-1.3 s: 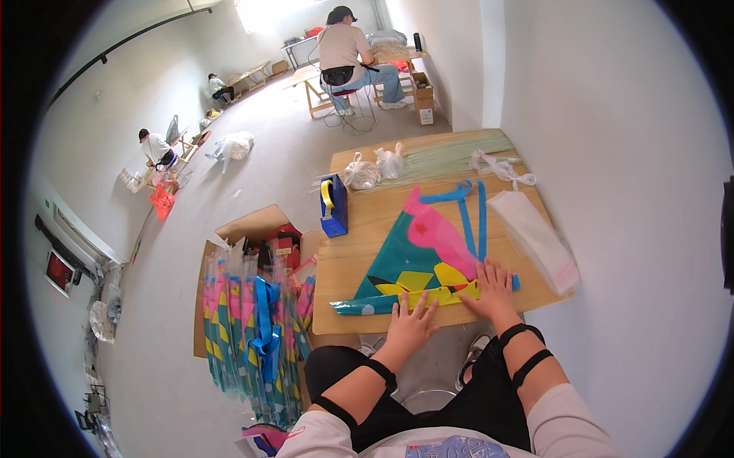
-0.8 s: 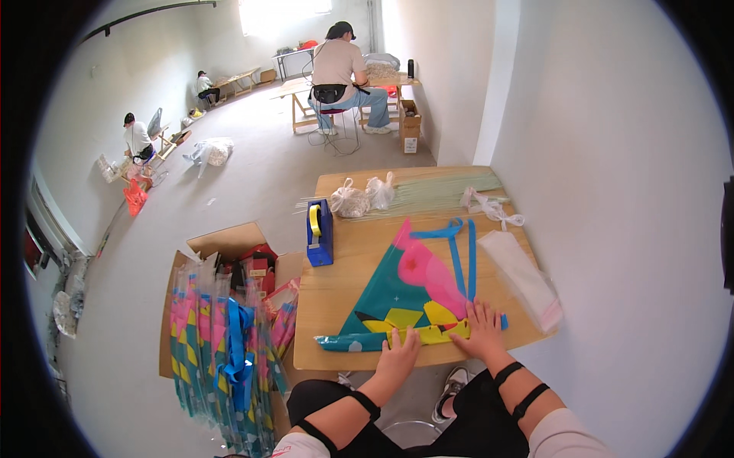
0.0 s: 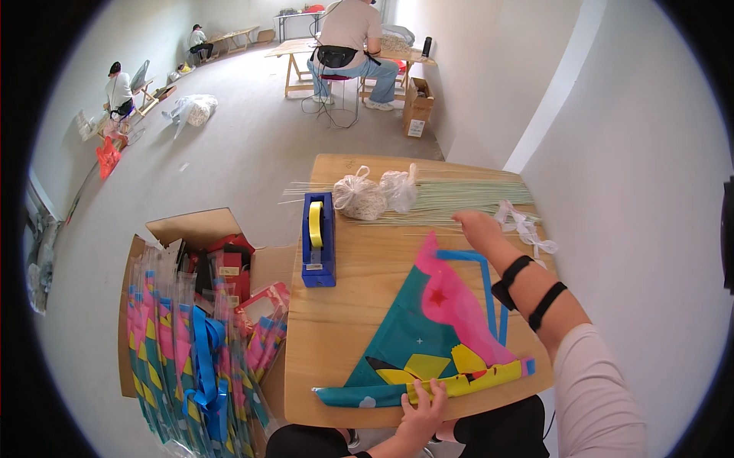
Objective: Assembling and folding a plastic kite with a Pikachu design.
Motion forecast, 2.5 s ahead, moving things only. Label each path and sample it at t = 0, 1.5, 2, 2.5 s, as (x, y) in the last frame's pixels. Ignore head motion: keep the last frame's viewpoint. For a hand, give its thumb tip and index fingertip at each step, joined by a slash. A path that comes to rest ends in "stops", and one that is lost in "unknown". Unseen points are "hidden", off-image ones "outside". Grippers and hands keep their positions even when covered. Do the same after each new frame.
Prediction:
right hand: (464, 224)/(457, 219) (447, 197)/(445, 197) (426, 203)/(427, 203) (429, 201)/(427, 200)

